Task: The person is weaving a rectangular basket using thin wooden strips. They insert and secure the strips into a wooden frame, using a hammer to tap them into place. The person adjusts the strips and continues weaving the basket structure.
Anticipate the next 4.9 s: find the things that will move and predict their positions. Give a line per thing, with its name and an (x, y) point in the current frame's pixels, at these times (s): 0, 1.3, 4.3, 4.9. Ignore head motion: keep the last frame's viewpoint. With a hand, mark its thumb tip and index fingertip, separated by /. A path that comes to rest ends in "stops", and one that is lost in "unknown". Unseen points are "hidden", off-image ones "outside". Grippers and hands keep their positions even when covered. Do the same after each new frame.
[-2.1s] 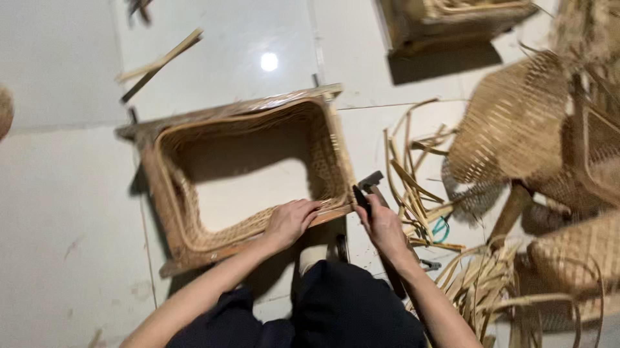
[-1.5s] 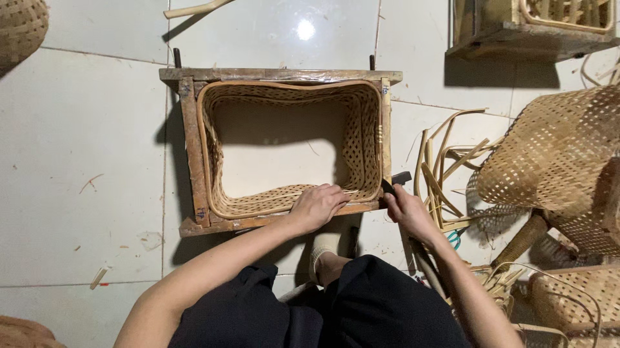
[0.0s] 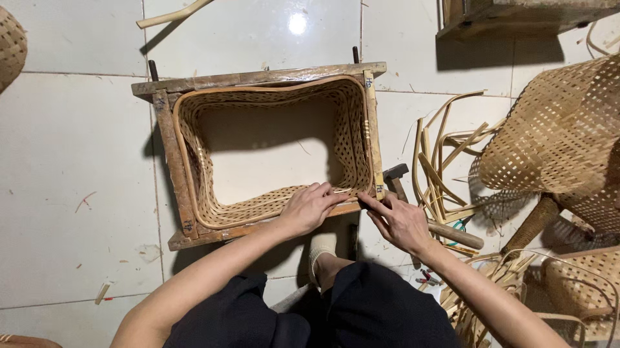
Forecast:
dark-bladed knife: (421, 223) (404, 223) (368, 221) (368, 221)
long thin bamboo strip: hidden hidden (532, 266) (565, 257)
left hand: (334, 206)/(346, 197) (345, 206)/(354, 196) (200, 142)/(157, 113) (208, 138)/(154, 110)
right hand: (367, 213)/(359, 191) (398, 197)/(392, 188) (440, 269)/(444, 267) (476, 258)/(477, 254)

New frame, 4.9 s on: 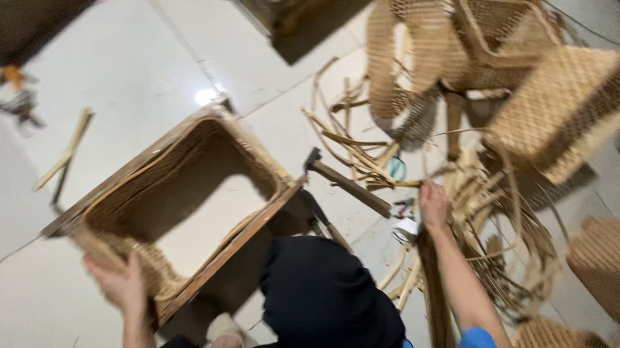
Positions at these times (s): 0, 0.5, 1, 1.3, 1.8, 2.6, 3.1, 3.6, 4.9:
long thin bamboo strip: (484, 133) (264, 49) (153, 119) (131, 130) (133, 145) (133, 118) (145, 134) (132, 141) (129, 158)
left hand: (136, 246)/(76, 256) (115, 248)/(73, 250) (186, 286)/(181, 278) (201, 296)/(172, 288) (200, 300)/(173, 291) (211, 298)/(184, 289) (208, 299)/(183, 290) (202, 299)/(174, 287) (201, 304)/(173, 300)
right hand: (425, 184)/(426, 179) (297, 200)/(277, 199) (253, 233)/(229, 245) (222, 230)/(213, 240) (216, 253)/(213, 253) (245, 114)/(244, 117) (238, 130)/(240, 131) (279, 183)/(259, 180) (106, 271)/(125, 261)

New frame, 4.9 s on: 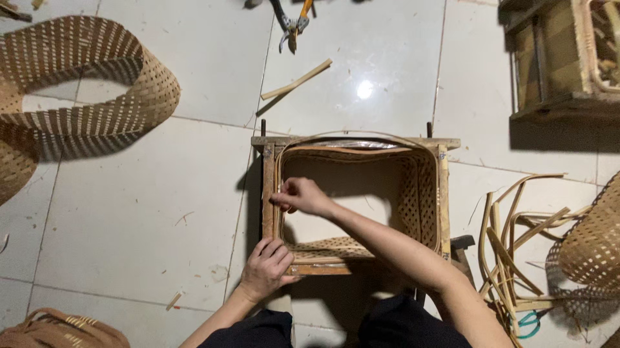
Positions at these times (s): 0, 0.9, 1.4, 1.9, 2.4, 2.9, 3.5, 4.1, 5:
long thin bamboo strip: (354, 132) (351, 147) (351, 169) (348, 175) (345, 170) (344, 170) (347, 181) (346, 176) (352, 174)
left hand: (300, 275)/(287, 253) (298, 279)/(286, 255) (278, 184)/(264, 180) (281, 183)/(266, 177) (322, 183)/(341, 161) (351, 178)/(351, 171) (348, 189)/(346, 182) (353, 182)/(359, 148) (372, 174)/(358, 141)
right hand: (273, 194)/(282, 195) (345, 148)/(335, 142) (341, 170)/(341, 167) (340, 174)/(342, 172) (339, 178)/(338, 172) (428, 206)/(443, 198) (435, 202)/(435, 196) (403, 230)/(400, 222) (338, 266)/(345, 262)

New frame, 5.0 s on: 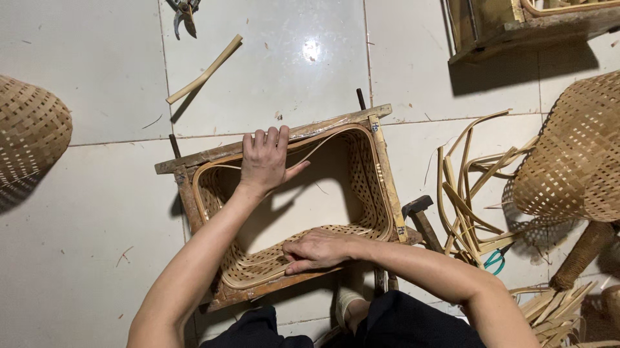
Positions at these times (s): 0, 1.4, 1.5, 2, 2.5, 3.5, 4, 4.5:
long thin bamboo strip: (283, 168) (285, 156) (291, 152) (279, 155) (284, 156) (283, 158) (278, 163) (276, 161)
left hand: (306, 162)/(280, 129) (303, 156)/(280, 134) (303, 175)/(287, 139) (317, 245)/(317, 237) (328, 278)/(314, 237) (319, 279)/(316, 240) (319, 288)/(307, 266) (318, 283)/(312, 256)
right hand: (290, 274)/(299, 261) (294, 258)/(293, 247) (323, 245)/(321, 228) (385, 208)/(405, 217) (339, 220)/(342, 211) (249, 203)/(264, 209) (195, 236)/(216, 226) (197, 235)/(216, 232)

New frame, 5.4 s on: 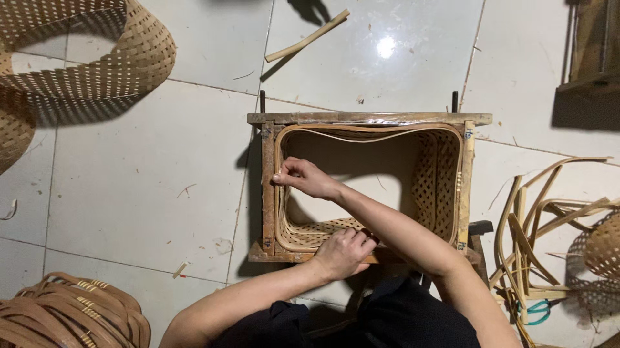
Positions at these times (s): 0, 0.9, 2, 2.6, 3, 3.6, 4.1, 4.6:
left hand: (366, 265)/(370, 240) (365, 266)/(364, 240) (394, 140)/(378, 104) (389, 142)/(372, 112) (385, 140)/(368, 111) (385, 140)/(366, 112) (379, 145)/(382, 102) (362, 265)/(367, 226)
right hand: (275, 179)/(290, 183) (279, 179)/(293, 182) (280, 181)/(288, 180) (281, 185)/(279, 178) (286, 199)/(275, 192) (283, 200)/(272, 190) (320, 200)/(321, 190) (447, 258)/(435, 234)

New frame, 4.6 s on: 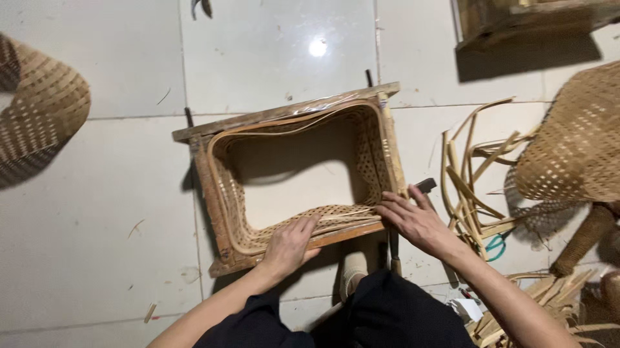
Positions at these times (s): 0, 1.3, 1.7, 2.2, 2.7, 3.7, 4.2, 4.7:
wooden-handled hammer: (432, 217) (441, 204) (446, 179) (454, 175) (463, 174) (436, 188) (404, 237) (400, 208)
long thin bamboo strip: (291, 132) (287, 116) (285, 110) (286, 110) (286, 111) (294, 103) (295, 125) (271, 109)
left hand: (319, 253)/(314, 215) (311, 237)/(301, 201) (312, 236)/(304, 201) (314, 233)/(305, 199) (315, 232)/(298, 198) (319, 109)/(295, 86) (339, 229)/(356, 207) (325, 217)/(339, 200)
right hand: (392, 224)/(376, 206) (409, 193)/(400, 178) (375, 194)/(356, 178) (389, 189)/(363, 179) (395, 184)/(365, 172) (429, 175)/(430, 154) (400, 223)/(407, 204) (464, 238)/(467, 232)

